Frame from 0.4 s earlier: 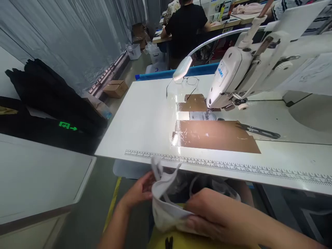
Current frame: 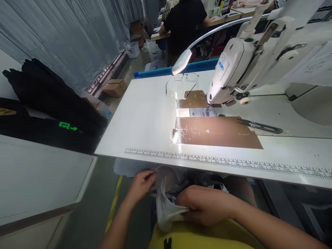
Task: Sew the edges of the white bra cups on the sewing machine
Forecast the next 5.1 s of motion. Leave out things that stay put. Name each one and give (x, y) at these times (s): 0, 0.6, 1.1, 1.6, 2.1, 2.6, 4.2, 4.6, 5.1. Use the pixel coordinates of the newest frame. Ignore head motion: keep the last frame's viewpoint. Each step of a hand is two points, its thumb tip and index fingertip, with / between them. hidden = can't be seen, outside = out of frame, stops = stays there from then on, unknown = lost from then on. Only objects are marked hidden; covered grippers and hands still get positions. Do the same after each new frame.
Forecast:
white lace bra with padded cups: (167, 204) (168, 193) (169, 186) (184, 196) (195, 173) (190, 170) (157, 194) (163, 208) (168, 207)
left hand: (157, 175)/(159, 176) (147, 168)/(147, 170) (162, 184)/(160, 168) (167, 181)/(170, 173) (156, 167)/(164, 154) (129, 146)/(133, 142) unknown

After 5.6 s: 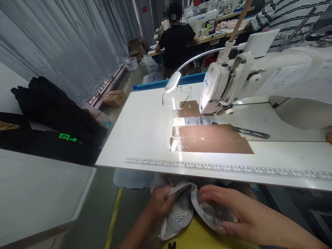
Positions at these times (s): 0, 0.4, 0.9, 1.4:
white lace bra with padded cups: (188, 207) (191, 204) (204, 164) (200, 154)
left hand: (176, 194)/(177, 197) (172, 211)/(164, 184) unknown
right hand: (217, 223)/(199, 201) (210, 197)/(222, 206) (225, 138)/(210, 136) (217, 131)/(205, 126)

